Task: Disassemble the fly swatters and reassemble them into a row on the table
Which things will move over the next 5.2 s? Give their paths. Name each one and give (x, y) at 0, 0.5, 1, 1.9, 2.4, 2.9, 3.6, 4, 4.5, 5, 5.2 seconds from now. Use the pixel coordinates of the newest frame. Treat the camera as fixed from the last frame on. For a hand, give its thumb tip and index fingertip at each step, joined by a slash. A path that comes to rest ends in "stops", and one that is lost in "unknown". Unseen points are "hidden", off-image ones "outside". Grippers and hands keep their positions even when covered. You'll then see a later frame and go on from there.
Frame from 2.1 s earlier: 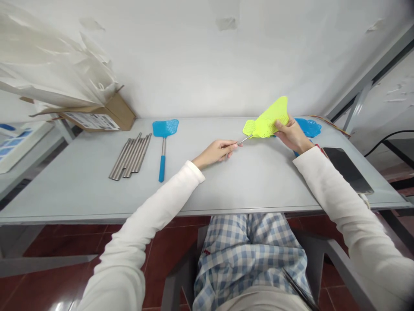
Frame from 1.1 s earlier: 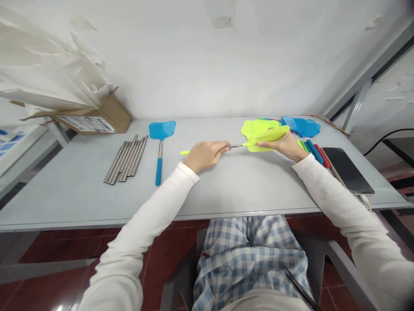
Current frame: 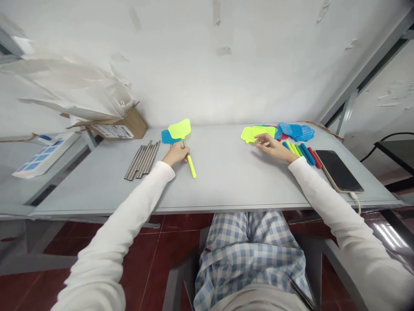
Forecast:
yellow fly swatter: (185, 146) (183, 151) (175, 152) stops
metal rod: hidden hidden hidden hidden (147, 135) (226, 131) (223, 137) (230, 138) stops
blue handle grip: (304, 153) (304, 153) (304, 153) (293, 149) (287, 147) (276, 139) (254, 141) (252, 147) (225, 161) stops
blue swatter head: (294, 130) (294, 130) (294, 130) (294, 130) (294, 130) (294, 130) (294, 130) (294, 130) (291, 130) (291, 125) (280, 115)
left hand: (188, 150)/(189, 153) (183, 153)/(184, 153) (177, 155)/(178, 152) (157, 156)/(155, 156) (152, 149)/(145, 145) (229, 131)/(227, 130) (224, 135)/(221, 136) (240, 142)/(236, 140) (234, 139)/(236, 142) stops
right hand: (256, 146)/(254, 139) (258, 145)/(255, 140) (264, 140)/(260, 137) (283, 138)/(280, 139) (288, 151)/(289, 149) (273, 143)/(273, 136) (257, 145)/(251, 141) (250, 150)/(245, 147) (283, 129)/(286, 126) (293, 124)/(292, 126) (286, 114)/(283, 115)

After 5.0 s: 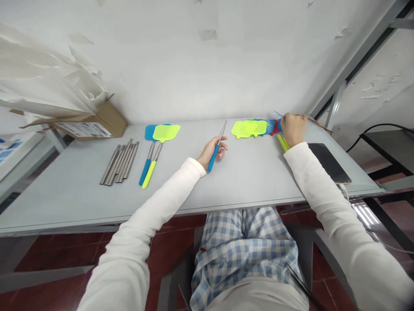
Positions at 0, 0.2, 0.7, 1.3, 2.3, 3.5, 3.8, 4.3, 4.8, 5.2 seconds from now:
metal rod: (221, 136) (221, 137) (219, 135) (228, 142) (237, 149) (237, 147) (237, 148) (231, 142) (221, 142) (222, 140)
blue handle grip: (213, 159) (215, 159) (221, 159) (218, 166) (218, 169) (216, 166) (216, 167) (200, 156) (185, 147) (184, 149)
blue swatter head: (282, 118) (271, 108) (236, 132) (254, 118) (261, 119) (263, 119) (262, 119) (260, 122) (256, 135) (259, 134)
left hand: (223, 135)/(226, 139) (224, 132)/(225, 141) (219, 131)/(224, 140) (231, 142)/(233, 147) (237, 149)/(241, 156) (236, 149)/(243, 153) (236, 150)/(243, 153) (229, 147)/(232, 148) (217, 145)/(219, 141) (217, 143)/(220, 139)
right hand: (284, 117)/(283, 119) (277, 107)/(274, 108) (239, 135)/(232, 131) (253, 120)/(255, 117) (260, 119)/(262, 114) (262, 118)/(265, 115) (262, 119)/(265, 115) (260, 123)/(261, 119) (251, 143)/(255, 133) (253, 138)/(253, 131)

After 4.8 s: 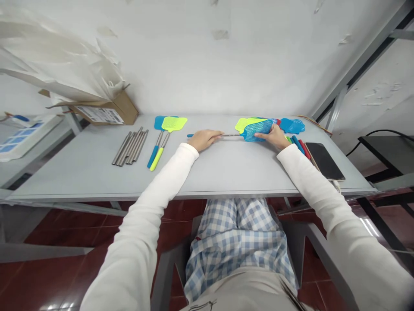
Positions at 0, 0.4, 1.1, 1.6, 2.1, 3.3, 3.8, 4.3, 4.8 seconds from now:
metal rod: (224, 136) (226, 134) (226, 137) (192, 126) (172, 140) (168, 143) stops
blue handle grip: (191, 136) (191, 138) (190, 140) (177, 149) (171, 159) (157, 160) stops
blue swatter head: (257, 130) (260, 129) (258, 132) (208, 98) (173, 122) (183, 123) stops
metal rod: hidden hidden hidden hidden hidden hidden (142, 131) (215, 138) (226, 133)
yellow handle grip: hidden hidden hidden hidden (282, 142) (282, 142) (282, 142) (282, 142) (274, 139)
left hand: (220, 138)/(223, 135) (221, 136)/(224, 133) (222, 139)/(225, 138) (194, 130)/(198, 136) (174, 140)/(173, 138) (145, 146)/(144, 143) (145, 140)/(141, 141) (220, 137)/(216, 136) (229, 134)/(230, 132)
right hand: (253, 138)/(257, 130) (255, 133)/(255, 127) (252, 136)/(252, 129) (264, 120)/(261, 117) (254, 131)/(253, 127) (258, 130)/(255, 128) (259, 132)/(257, 127) (285, 127)/(286, 133) (272, 139)/(277, 137)

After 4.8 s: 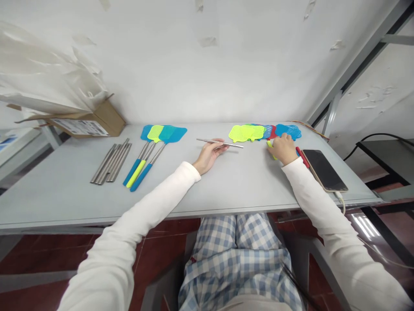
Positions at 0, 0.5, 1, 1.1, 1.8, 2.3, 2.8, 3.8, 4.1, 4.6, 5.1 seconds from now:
metal rod: (219, 143) (217, 143) (218, 144) (216, 142) (222, 141) (229, 145) (230, 145) (228, 146) (227, 146) (225, 145) (174, 152)
yellow handle grip: (270, 147) (253, 142) (237, 147) (235, 149) (221, 165) (213, 169) (214, 169) (212, 170) (211, 170) (209, 169) (166, 178)
yellow swatter head: hidden (242, 133) (242, 133) (242, 133) (242, 133) (255, 119) (251, 118) (246, 120) (246, 119) (243, 120) (182, 133)
left hand: (222, 144)/(223, 142) (217, 143)/(217, 141) (225, 142)/(223, 142) (228, 143)/(226, 143) (224, 140)/(228, 147) (231, 145)/(233, 154) (232, 146)/(233, 155) (229, 145)/(232, 155) (229, 144)/(231, 155) (228, 145)/(229, 147) (178, 154)/(177, 150)
right hand: (268, 146)/(274, 144) (250, 141)/(249, 142) (244, 145)/(241, 146) (238, 150)/(237, 150) (242, 138)/(248, 130) (256, 121)/(257, 119) (253, 122)/(254, 122) (246, 124)/(248, 123) (245, 125)/(246, 121) (244, 126)/(242, 125) (240, 136)/(238, 139)

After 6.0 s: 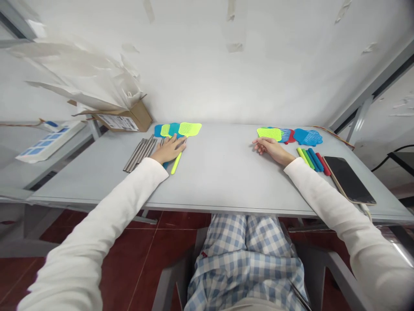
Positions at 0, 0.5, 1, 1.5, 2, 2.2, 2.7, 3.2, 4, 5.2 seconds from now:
metal rod: hidden (150, 140) (147, 129) (238, 139) (238, 142) (237, 142) (235, 142) (235, 142) (238, 141) (245, 146)
yellow handle grip: (302, 157) (302, 157) (292, 157) (284, 157) (278, 157) (262, 152) (260, 149) (262, 149) (258, 155) (234, 166)
left hand: (185, 144)/(184, 138) (155, 152)/(151, 150) (151, 135)/(146, 130) (235, 133)/(236, 133) (234, 138)/(233, 136) (234, 139)/(231, 135) (230, 139)/(227, 135) (231, 140)/(226, 137) (244, 138)/(239, 139) (251, 142)/(254, 147)
right hand: (255, 140)/(253, 144) (255, 140)/(253, 144) (276, 133)/(275, 135) (292, 145)/(287, 144) (270, 151)/(276, 148) (257, 153)/(257, 152) (258, 151)/(259, 151) (259, 153)/(259, 149) (257, 143)/(254, 145) (276, 131)/(280, 132)

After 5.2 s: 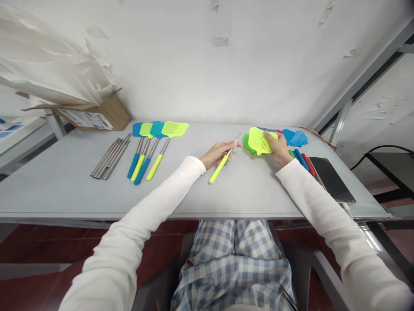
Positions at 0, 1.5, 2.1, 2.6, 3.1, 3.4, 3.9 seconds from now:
metal rod: (232, 147) (236, 157) (232, 157) (232, 157) (232, 152) (205, 140) (178, 139)
yellow handle grip: (219, 169) (218, 178) (213, 178) (213, 177) (218, 176) (197, 164) (177, 174)
yellow swatter head: (261, 141) (257, 130) (254, 132) (254, 131) (248, 123) (211, 117) (180, 127)
left hand: (238, 143)/(242, 148) (243, 154)/(247, 160) (242, 151)/(241, 159) (242, 149)/(241, 158) (240, 145)/(241, 154) (210, 139)/(210, 143) (184, 146)/(180, 141)
right hand: (264, 132)/(268, 133) (258, 131)/(257, 127) (254, 135)/(253, 132) (253, 135)/(252, 131) (257, 135)/(254, 133) (261, 136)/(258, 133) (260, 138)/(261, 135)

